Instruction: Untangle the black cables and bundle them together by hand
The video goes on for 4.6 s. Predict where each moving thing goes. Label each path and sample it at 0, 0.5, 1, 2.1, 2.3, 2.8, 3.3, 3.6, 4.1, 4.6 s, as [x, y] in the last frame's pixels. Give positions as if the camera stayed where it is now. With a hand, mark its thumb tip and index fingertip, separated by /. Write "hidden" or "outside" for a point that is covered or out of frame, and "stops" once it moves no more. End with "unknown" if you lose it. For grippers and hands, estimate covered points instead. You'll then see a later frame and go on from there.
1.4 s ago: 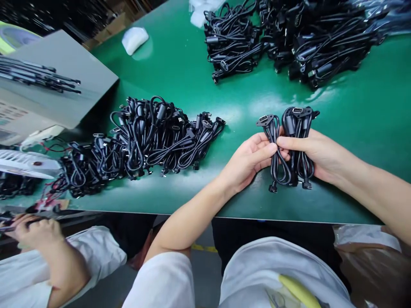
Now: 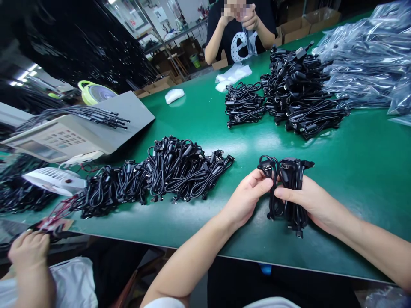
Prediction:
bunch of coiled black cables: [293, 193] [294, 203] [291, 198] [293, 204] [294, 206] [295, 206] [308, 181] [322, 172] [320, 177] [332, 175]
coiled black USB cable: [272, 185] [268, 196] [267, 183] [270, 184] [271, 186] [273, 185] [293, 173] [305, 166] [303, 169] [310, 168]
left hand: [274, 179]/[277, 178] [268, 177]/[267, 170] [267, 177]/[259, 169] [263, 178]/[256, 167] [265, 179]/[258, 169] [265, 178]/[257, 169] [284, 195]/[276, 180] [299, 212]/[293, 207] [297, 206]/[297, 207] [292, 204]/[298, 204]
right hand: [272, 194]/[275, 183] [270, 205]/[274, 195] [269, 206]/[276, 193] [275, 196]/[274, 198] [275, 199]/[270, 197] [277, 197]/[272, 197] [286, 174]/[286, 169] [298, 163]/[302, 160] [299, 163]/[301, 164] [306, 171]/[307, 170]

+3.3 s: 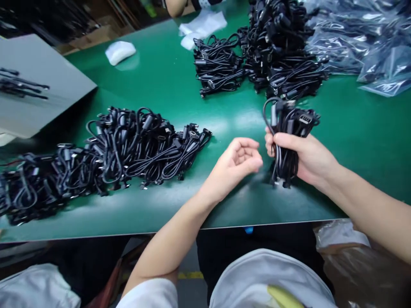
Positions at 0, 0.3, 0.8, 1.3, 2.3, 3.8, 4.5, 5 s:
bunch of coiled black cables: [291, 144] [306, 133] [304, 139] [316, 133] [305, 138] [286, 152] [291, 147] [307, 135]
coiled black USB cable: [276, 137] [289, 130] [286, 134] [293, 131] [288, 135] [275, 145] [279, 141] [290, 132]
left hand: [267, 161]/[259, 148] [280, 176]/[274, 173] [279, 171]/[278, 173] [274, 170]/[279, 170] [279, 175]/[272, 175] [271, 162]/[270, 176] [272, 161]/[271, 182] [276, 166]/[278, 176]
right hand: [270, 138]/[269, 135] [283, 126]/[286, 123] [283, 126]/[284, 128] [291, 131]/[292, 131] [285, 126]/[285, 126] [268, 135]/[270, 142] [272, 134]/[275, 139] [286, 125]/[289, 129]

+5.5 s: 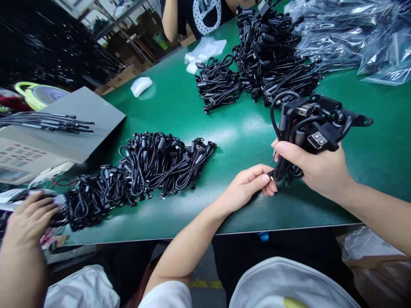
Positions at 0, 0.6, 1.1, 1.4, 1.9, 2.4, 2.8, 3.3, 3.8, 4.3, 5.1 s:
bunch of coiled black cables: [305, 137] [283, 142] [234, 110] [229, 113] stops
coiled black USB cable: [284, 135] [236, 138] [210, 160] [208, 164] [249, 179] [251, 191] [243, 187] [253, 184] [253, 180] [237, 179] [257, 188]
coiled black USB cable: hidden hidden hidden hidden [310, 132] [283, 195] [263, 185] [274, 171] [264, 175] [267, 173] [291, 182]
left hand: [274, 175]/[276, 180] [240, 153]/[240, 144] [205, 157]/[215, 158] [198, 143]/[214, 143] [255, 168]/[259, 156] [245, 168]/[251, 156] [246, 162]/[252, 155] [257, 177]/[252, 163] [254, 178]/[244, 168] [235, 168]/[242, 169] [282, 203]/[266, 177]
right hand: [274, 141]/[283, 148] [265, 130]/[265, 131] [223, 90]/[226, 93] unknown

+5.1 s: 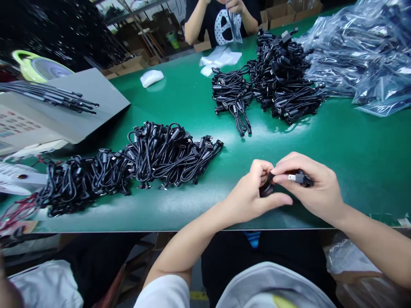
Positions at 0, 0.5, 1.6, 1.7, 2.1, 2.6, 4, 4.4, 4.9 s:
coiled black USB cable: [266, 185] [263, 173] [260, 178] [260, 178] [261, 178] [263, 178] [265, 182] stops
coiled black USB cable: [302, 180] [292, 170] [284, 183] [282, 185] [284, 186] [284, 188] [286, 193] stops
left hand: [288, 199]/[276, 176] [262, 167]/[278, 163] [265, 171]/[254, 168] [264, 170]/[254, 167] [265, 172]/[254, 168] [267, 172]/[256, 169] [268, 175]/[264, 164] stops
right hand: [274, 177]/[275, 176] [290, 167]/[276, 153] [281, 176]/[274, 161] [278, 178]/[271, 164] [283, 176]/[280, 163] [280, 175]/[277, 165] [276, 178]/[276, 169] [275, 176]/[273, 170] [275, 177]/[272, 172]

